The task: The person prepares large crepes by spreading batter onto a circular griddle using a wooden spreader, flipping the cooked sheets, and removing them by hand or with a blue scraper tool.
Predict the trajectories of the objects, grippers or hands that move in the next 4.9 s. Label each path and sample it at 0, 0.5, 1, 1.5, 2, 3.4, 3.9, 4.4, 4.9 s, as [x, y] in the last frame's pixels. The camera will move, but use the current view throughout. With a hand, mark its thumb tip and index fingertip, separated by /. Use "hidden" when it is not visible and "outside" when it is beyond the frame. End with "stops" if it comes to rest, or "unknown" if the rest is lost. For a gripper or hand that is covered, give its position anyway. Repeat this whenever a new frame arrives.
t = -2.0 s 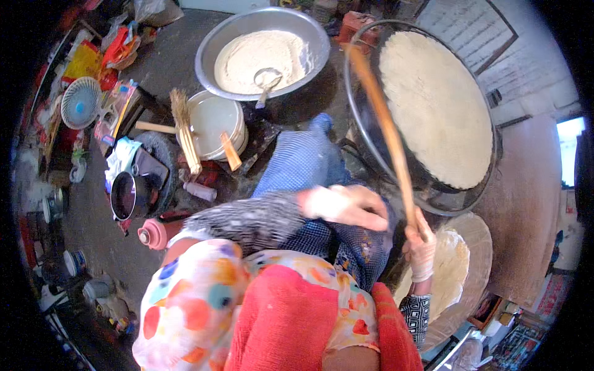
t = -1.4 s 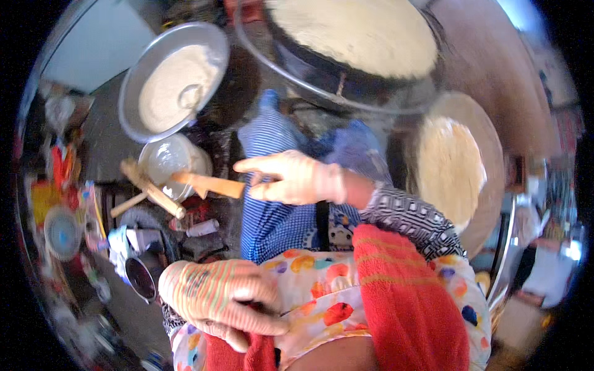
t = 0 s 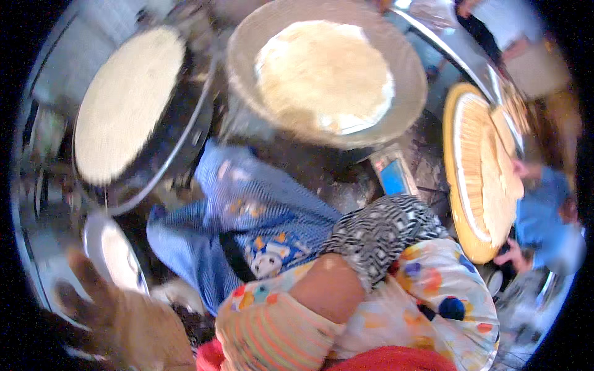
blue scraper: [394, 178] [390, 172] [297, 111] [146, 158] [151, 145] [142, 161] [123, 175] [115, 184] [112, 183]
large thin crepe: [128, 102] [128, 102] [128, 102] [128, 102] [121, 116] [124, 109] [126, 112] [125, 110] [118, 110]
round black griddle with metal ring: [139, 111] [139, 111] [139, 111] [139, 111] [131, 120] stops
left hand: [157, 325]/[89, 266] [217, 246]/[174, 205] [197, 249]/[178, 229] [126, 256]/[112, 246] [154, 215]/[152, 219] [192, 222]/[169, 212] [190, 221]/[168, 213] [182, 227]/[155, 222] [118, 237]/[99, 230]
right hand: [242, 340]/[225, 336] [384, 180]/[405, 166] [320, 143]/[309, 121] [180, 146]/[165, 143] [180, 131]/[172, 131] [160, 135]/[157, 135] [148, 149]/[139, 154] [135, 158]/[133, 162] [135, 158]/[131, 162]

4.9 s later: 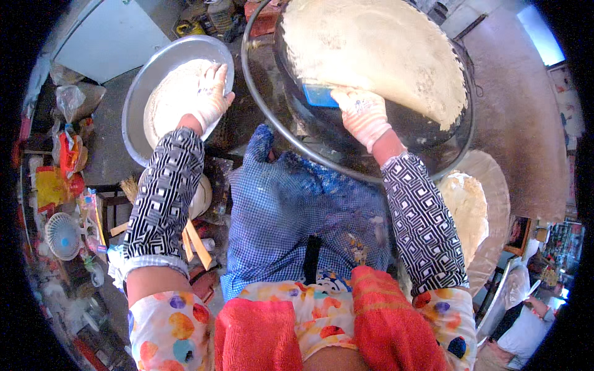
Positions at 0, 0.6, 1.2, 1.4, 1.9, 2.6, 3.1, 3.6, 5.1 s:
blue scraper: [320, 96] [335, 123] [315, 77] [316, 66] [319, 57] [321, 51] [339, 40] [342, 36] [356, 318]
large thin crepe: [373, 51] [373, 54] [382, 44] [392, 45] [403, 51] [416, 53] [422, 71] [424, 84] [331, 133]
left hand: [228, 94]/[226, 65] [259, 119]/[253, 117] [294, 204]/[295, 178] [242, 188]/[235, 164] [254, 112]/[251, 89] [285, 214]/[281, 187] [274, 220]/[270, 194] [275, 229]/[272, 205] [222, 225]/[219, 211]
right hand: [343, 104]/[335, 97] [360, 129]/[353, 120] [337, 87]/[336, 78] [336, 77]/[334, 69] [340, 69]/[338, 64] [336, 67]/[337, 57] [346, 56]/[348, 47] [352, 53]/[350, 54] [345, 313]/[355, 318]

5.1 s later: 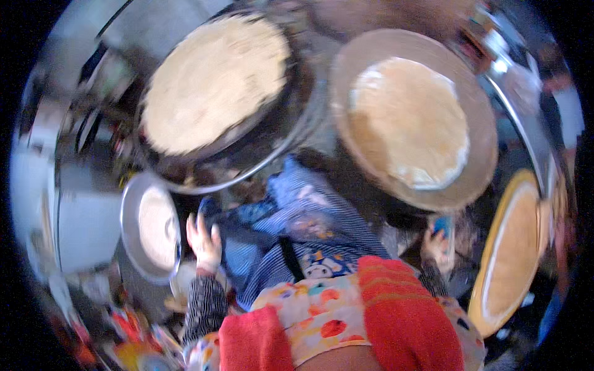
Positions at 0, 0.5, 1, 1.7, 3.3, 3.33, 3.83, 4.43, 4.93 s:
flat wooden spreader stick: [168, 241] [168, 241] [168, 241] hidden [205, 319] [202, 319] [198, 178] [287, 137] [277, 140]
metal ladle with blue handle: [172, 233] [172, 233] [172, 233] [172, 233] [172, 233] [172, 233] [172, 233] [157, 227] [183, 230]
large thin crepe: [215, 85] [215, 85] [217, 96] [233, 89] [397, 155] stops
round black griddle with metal ring: [223, 95] [223, 96] [219, 102] [227, 102] [235, 107] stops
left hand: [213, 228]/[198, 214] [225, 199]/[217, 189] [263, 187]/[253, 181] [228, 193]/[226, 191] [240, 342]/[233, 337] [238, 341]/[232, 337] [188, 278]/[193, 275] [186, 253]/[181, 252] [201, 265]/[197, 260]
right hand: [426, 233]/[441, 229] [303, 96]/[303, 101] [281, 61]/[290, 68] [314, 66]/[319, 70] [243, 320]/[236, 315] [242, 319]/[237, 313] [285, 254]/[285, 245] [338, 197]/[331, 203] [341, 205]/[326, 221]

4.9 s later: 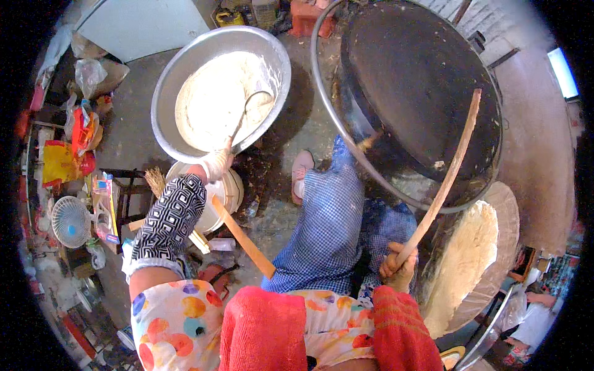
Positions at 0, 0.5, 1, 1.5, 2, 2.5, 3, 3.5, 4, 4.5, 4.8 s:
flat wooden spreader stick: [449, 178] [460, 211] [465, 185] [469, 134] [480, 141] [492, 143] [434, 130] [434, 135] [439, 128] [452, 127] [458, 130]
metal ladle with blue handle: [256, 106] [261, 119] [203, 115] [466, 109] [442, 130] [473, 69] [228, 129] [234, 147] stops
lump of white dough: hidden hidden [231, 139] [474, 109] [446, 136] [448, 135] [448, 135] [446, 132] [457, 133] [462, 135] [468, 137]
left hand: [233, 151]/[232, 141] [241, 172]/[244, 178] [178, 177]/[186, 176] [378, 178]/[386, 144] [350, 143]/[372, 125] [358, 143]/[366, 113] [216, 166]/[207, 147] [394, 194]/[397, 178] [390, 196]/[396, 175] [385, 193]/[390, 171] [380, 189]/[383, 164]
right hand: [417, 252]/[393, 247] [412, 263]/[409, 262] [419, 226]/[414, 224] [421, 177]/[419, 179] [442, 176]/[442, 183] [451, 177]/[449, 179] [434, 188]/[437, 191] [441, 183]/[445, 185] [451, 184]/[454, 187] [453, 188]/[457, 191] [459, 190]/[463, 191]

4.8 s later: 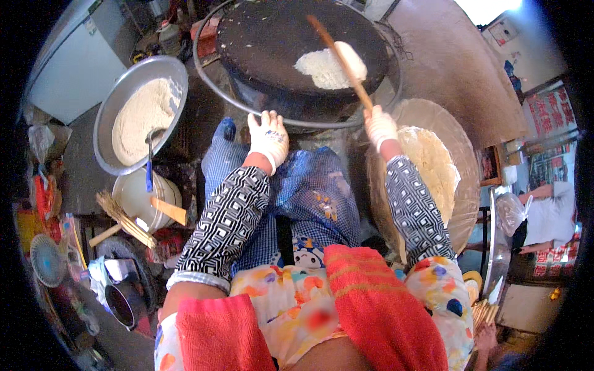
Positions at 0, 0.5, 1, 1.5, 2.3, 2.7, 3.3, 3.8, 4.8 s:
flat wooden spreader stick: [341, 63] [362, 71] [362, 72] [332, 76] [357, 70] [352, 83] [355, 74] [357, 73] [358, 80]
round black griddle with metal ring: [301, 48] [308, 49] [311, 48] [304, 48] [306, 54] [312, 58] [308, 54] [297, 50] [316, 52]
lump of white dough: [350, 63] [366, 66] [367, 67] [356, 66] [361, 67] [361, 69] [358, 69] [364, 65] [364, 75]
left hand: [285, 136]/[280, 115] [275, 135]/[267, 114] [260, 123]/[250, 108] [275, 127]/[265, 112] [259, 125]/[250, 105] [296, 138]/[291, 120] [274, 138]/[266, 118] [246, 125]/[238, 110] [277, 138]/[269, 118]
right hand: [370, 114]/[377, 115] [374, 114]/[379, 118] [381, 116]/[387, 120] [374, 126]/[381, 127] [382, 118]/[388, 119] [383, 125]/[390, 128] [378, 120]/[385, 123] [375, 121]/[376, 124] [381, 125]/[386, 128]

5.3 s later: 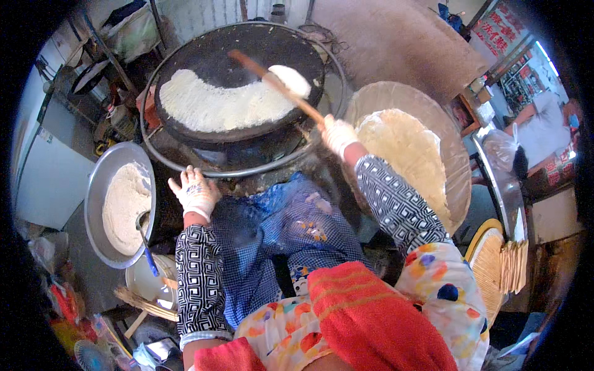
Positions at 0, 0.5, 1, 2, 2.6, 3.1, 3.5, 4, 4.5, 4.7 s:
flat wooden spreader stick: [278, 86] [304, 91] [284, 101] [301, 92] [307, 94] [272, 116] [308, 93] [307, 100] [292, 102] [314, 96]
round black griddle with metal ring: [241, 85] [254, 82] [252, 84] [251, 88] [245, 101] [247, 99] [255, 98] [259, 103] [252, 104] [264, 95]
lump of white dough: [289, 81] [302, 83] [294, 88] [303, 87] [303, 87] [297, 92] [311, 88] [312, 96] [302, 97] [319, 93]
left hand: [212, 184]/[197, 168] [251, 190]/[234, 170] [229, 191]/[214, 174] [200, 181]/[189, 170] [260, 192]/[246, 170] [236, 191]/[221, 174] [228, 188]/[213, 173] [268, 186]/[254, 176] [258, 198]/[243, 180] [256, 194]/[242, 177]
right hand: [324, 127]/[333, 126] [332, 130]/[340, 130] [326, 131]/[331, 132] [335, 130]/[342, 130] [334, 126]/[342, 125] [327, 140]/[336, 138] [340, 128]/[347, 126] [345, 135]/[353, 133] [341, 140]/[348, 138] [352, 134]/[358, 134]

